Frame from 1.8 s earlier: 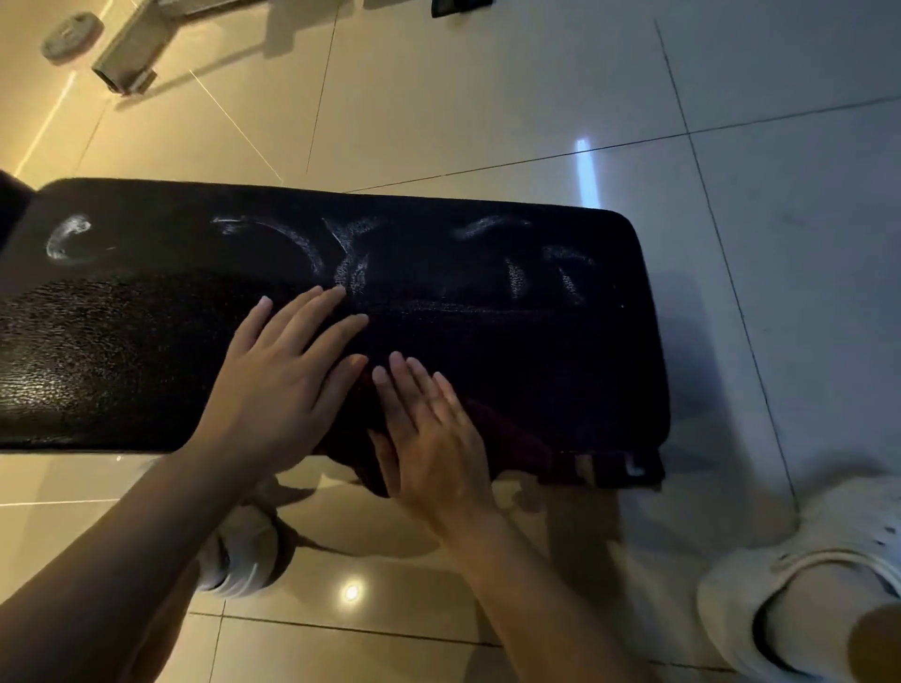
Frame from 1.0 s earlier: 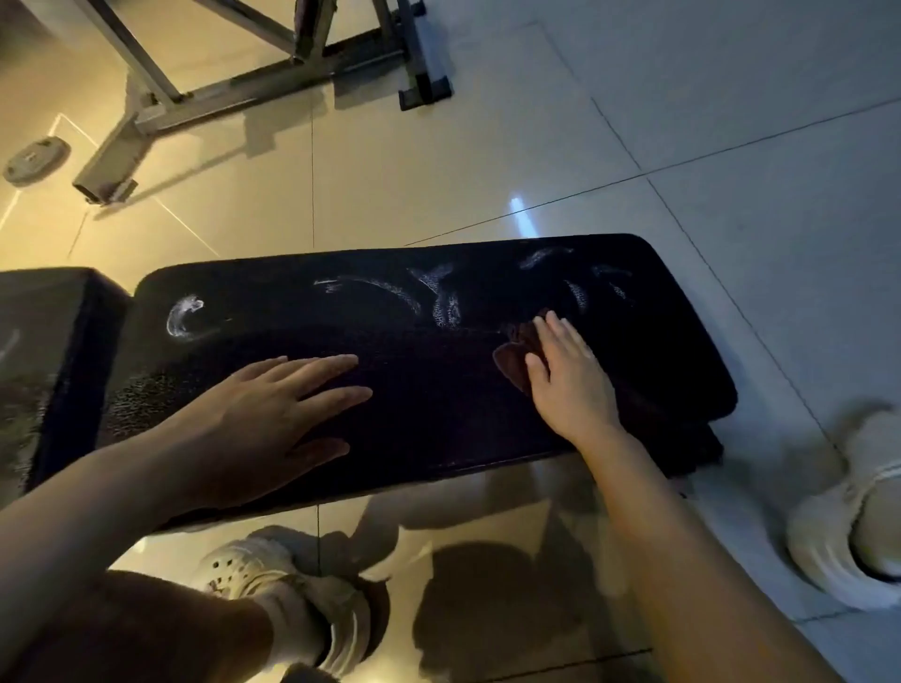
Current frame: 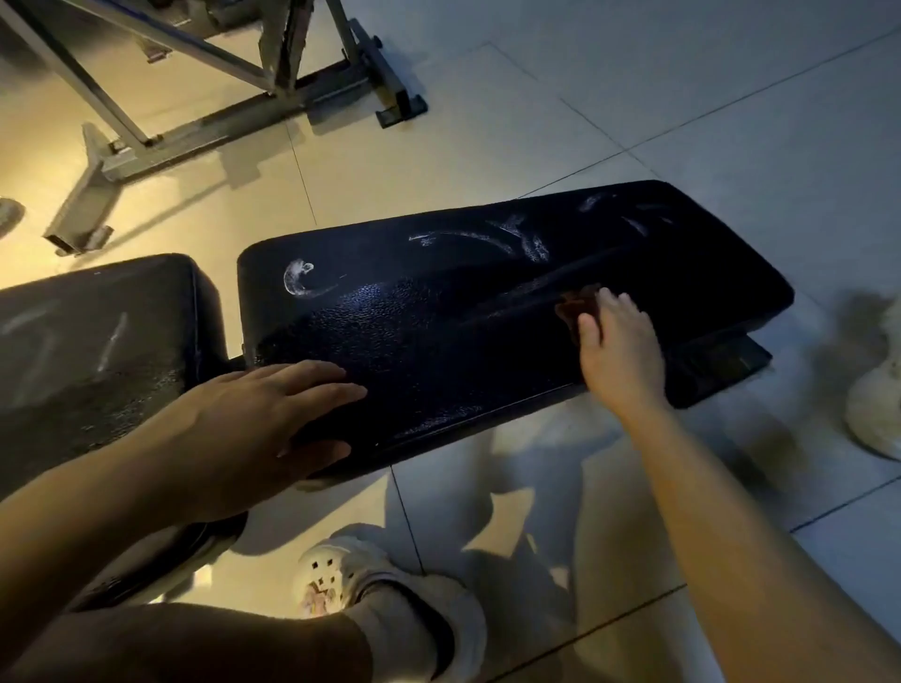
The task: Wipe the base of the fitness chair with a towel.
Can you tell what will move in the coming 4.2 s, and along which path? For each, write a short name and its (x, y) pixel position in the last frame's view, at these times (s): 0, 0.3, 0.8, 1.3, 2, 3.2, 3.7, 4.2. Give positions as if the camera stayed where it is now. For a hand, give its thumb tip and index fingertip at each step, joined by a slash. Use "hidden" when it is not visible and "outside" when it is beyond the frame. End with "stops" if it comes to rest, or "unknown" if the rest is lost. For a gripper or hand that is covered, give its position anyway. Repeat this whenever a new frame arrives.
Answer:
dark red towel: (584, 321) (470, 439) (298, 481) (288, 612) (329, 626) outside (420, 577) (452, 560)
left hand: (344, 443)/(384, 373) (306, 392)/(336, 356) (269, 401)/(322, 436) (310, 466)/(339, 466) (255, 534)/(256, 507) (274, 599)/(313, 506) (291, 525)/(299, 530) (286, 512)/(289, 525)
right hand: (588, 315)/(600, 289) (349, 416)/(351, 373) (280, 464)/(266, 398) (234, 595)/(263, 488) (407, 556)/(414, 560) (485, 631)/(494, 603) (660, 523)/(672, 534) (678, 458)/(672, 486)

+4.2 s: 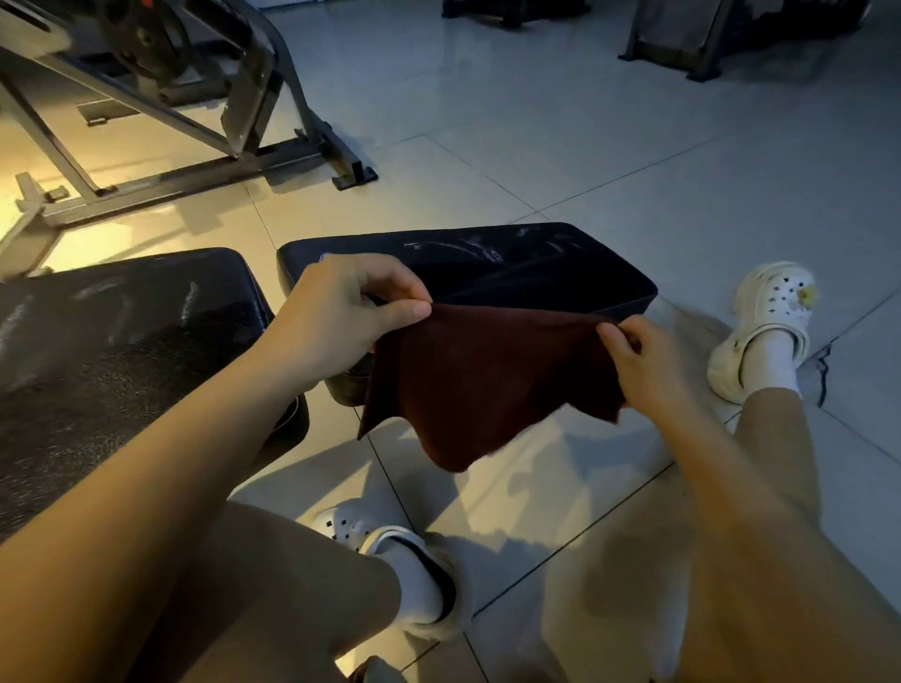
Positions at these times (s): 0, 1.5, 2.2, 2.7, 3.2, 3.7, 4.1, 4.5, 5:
dark red towel: (490, 373) (499, 420) (463, 432) (452, 370) (447, 369) (493, 341) (421, 389) (485, 359) (485, 350)
left hand: (427, 300)/(436, 298) (396, 376)/(403, 369) (362, 377)/(357, 378) (386, 312)/(378, 301) (364, 312)/(364, 296) (407, 328)/(411, 323) (437, 334)/(435, 323) (411, 332)/(406, 308) (464, 315)/(461, 293)
right hand: (600, 321)/(600, 344) (620, 390)/(609, 383) (611, 396)/(599, 409) (558, 353)/(560, 343) (364, 379)/(383, 330) (505, 321)/(501, 314) (429, 345)/(464, 350) (535, 320)/(560, 335) (493, 329)/(517, 344)

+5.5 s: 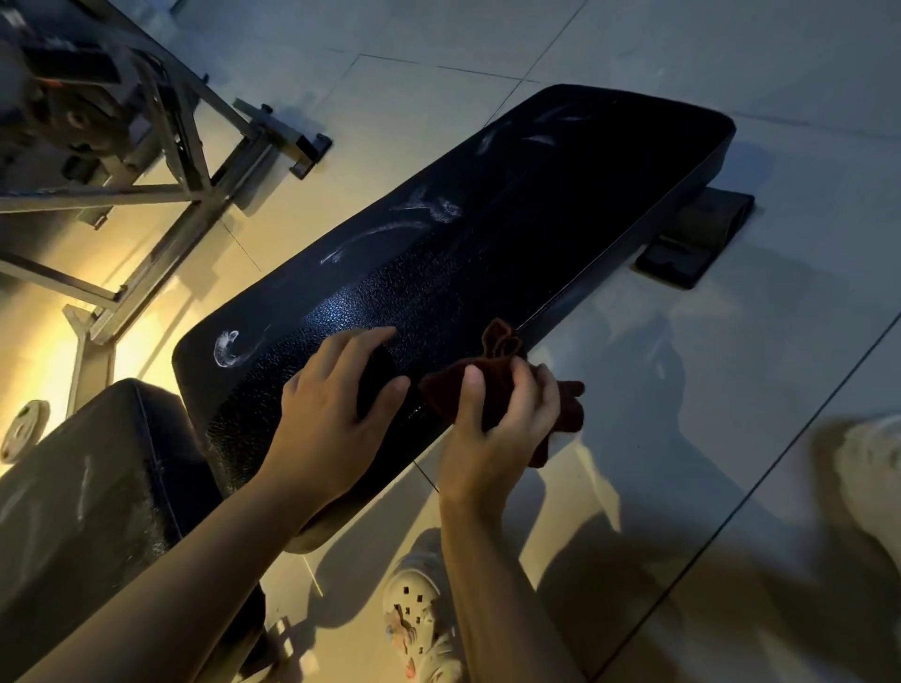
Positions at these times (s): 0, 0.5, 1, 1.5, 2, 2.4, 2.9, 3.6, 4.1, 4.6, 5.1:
dark red towel: (496, 391) (537, 359) (559, 311) (566, 320) (512, 363) (553, 555) hidden (581, 533) (474, 625) (551, 561) (519, 415)
left hand: (401, 376)/(394, 323) (398, 360)/(406, 329) (413, 357)/(408, 334) (414, 354)/(407, 335) (400, 359)/(406, 331) (465, 471)/(464, 403) outside/(401, 465) (419, 443)/(434, 441) (407, 389)/(415, 415) (475, 449)/(435, 408) (358, 390)/(414, 379)
right hand: (470, 362)/(501, 351) (500, 327)/(536, 290) (544, 309)/(570, 291) (542, 310)/(571, 283) (495, 327)/(489, 304) (461, 349)/(394, 373) unknown

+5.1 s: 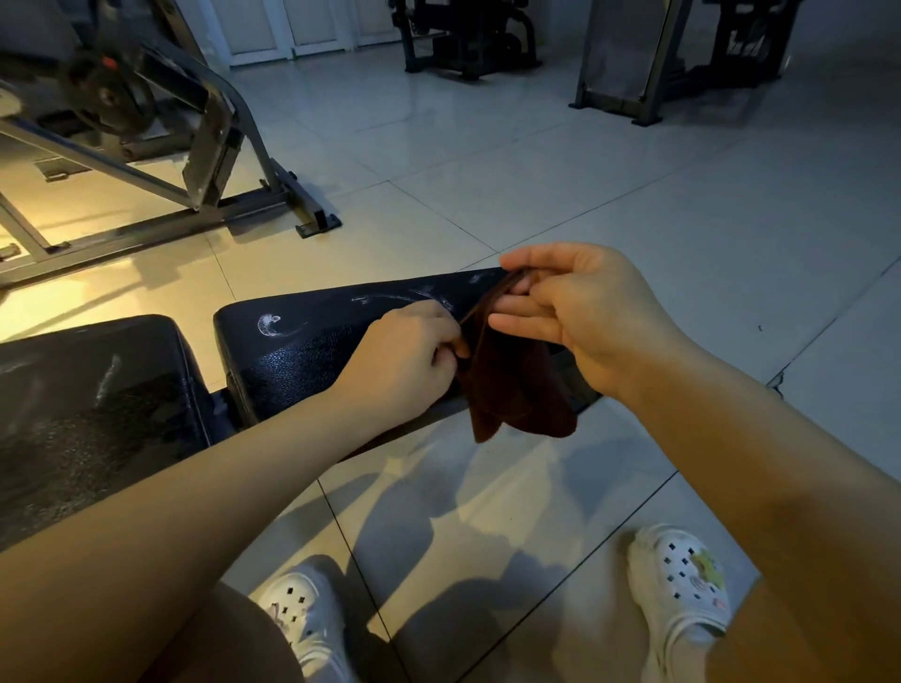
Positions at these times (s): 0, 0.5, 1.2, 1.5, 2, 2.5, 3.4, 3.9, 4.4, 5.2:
dark red towel: (514, 369) (539, 362) (547, 385) (502, 387) (471, 436) (328, 418) (416, 387) (405, 405) (512, 355) (542, 362)
left hand: (438, 349)/(461, 355) (514, 373)/(499, 333) (484, 352)/(486, 342) (438, 341)/(448, 337) (368, 409)/(362, 395) (275, 403)/(252, 382) (341, 382)/(346, 360) (321, 365)/(327, 346) (323, 365)/(323, 356) (442, 386)/(440, 353)
right hand: (528, 292)/(498, 265) (541, 245)/(547, 242) (619, 302)/(601, 288) (583, 329)/(593, 334) (504, 371)/(540, 364) (350, 372)/(348, 368) (352, 383)/(373, 355) (358, 397)/(351, 385) (514, 348)/(514, 340) (553, 343)/(574, 349)

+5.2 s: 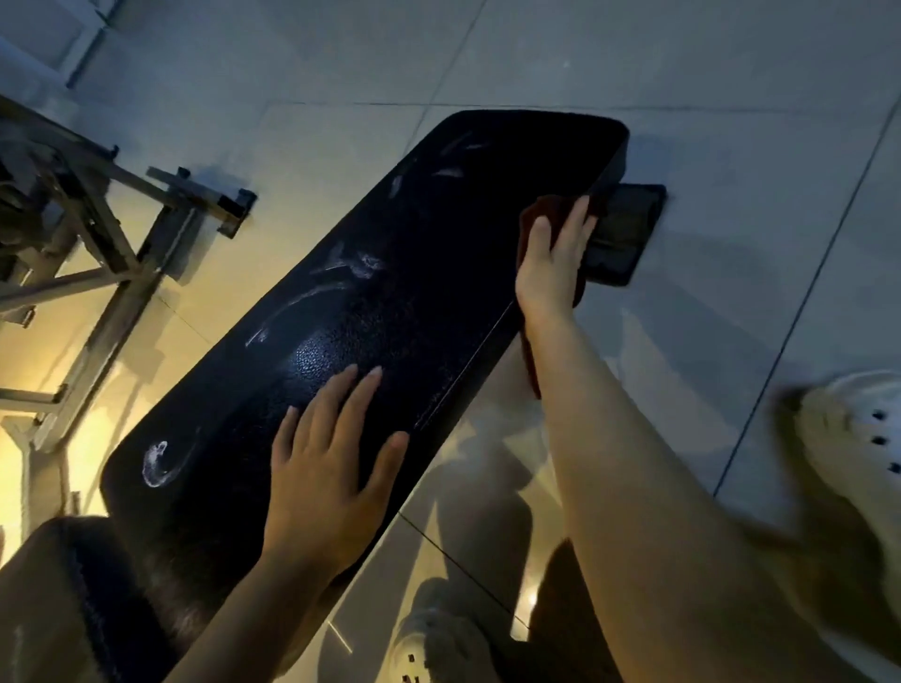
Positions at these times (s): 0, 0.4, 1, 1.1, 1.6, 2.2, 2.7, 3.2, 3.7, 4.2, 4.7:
dark red towel: (546, 253) (530, 300) (614, 151) (595, 186) (616, 146) (549, 256) (605, 185) (568, 234) (582, 184) (480, 331) (478, 340)
left hand: (401, 432)/(380, 367) (415, 425)/(391, 371) (413, 422)/(386, 378) (414, 422)/(387, 380) (418, 420)/(389, 374) (419, 420)/(388, 377) (415, 420)/(386, 380) (420, 414)/(391, 371) (416, 419)/(386, 379) (378, 421)/(379, 366) (240, 521)/(277, 462)
right hand: (546, 218)/(583, 201) (500, 286)/(542, 260) (605, 151)/(633, 132) (588, 184)/(617, 163) (615, 145)/(638, 135) (555, 223)/(586, 214) (601, 169)/(623, 161) (524, 218)/(518, 200) (562, 182)/(559, 176) (430, 333)/(418, 321) (460, 334)/(458, 306)

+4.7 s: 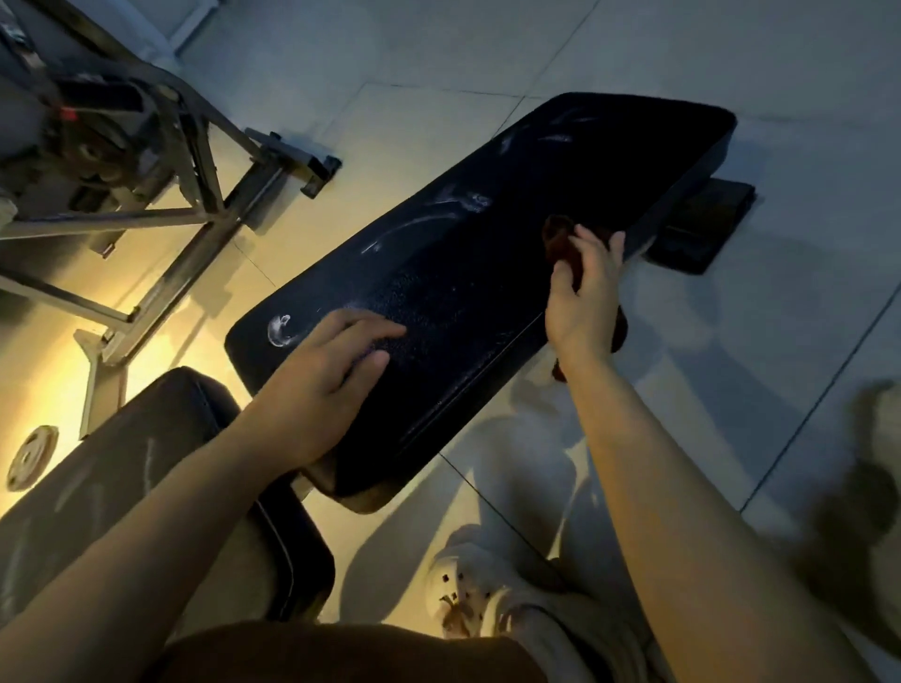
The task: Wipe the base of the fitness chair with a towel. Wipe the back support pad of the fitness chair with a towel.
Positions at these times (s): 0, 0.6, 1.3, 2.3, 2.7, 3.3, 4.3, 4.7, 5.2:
dark red towel: (577, 275) (432, 444) (404, 475) (468, 382) (578, 277) (675, 194) (373, 510) outside outside
left hand: (387, 352)/(410, 324) (290, 443)/(310, 388) (274, 472)/(293, 413) (307, 430)/(312, 370) (457, 331)/(446, 298) (472, 323)/(457, 302) (137, 359)/(300, 346) (123, 606)/(155, 527) (51, 681)/outside
right hand: (563, 265)/(563, 243) (412, 430)/(418, 386) (381, 460)/(405, 404) (343, 392)/(339, 338) (529, 209)/(536, 184) (649, 133)/(666, 113) (254, 497)/(196, 353) (248, 436)/(209, 372) (264, 512)/(237, 499)

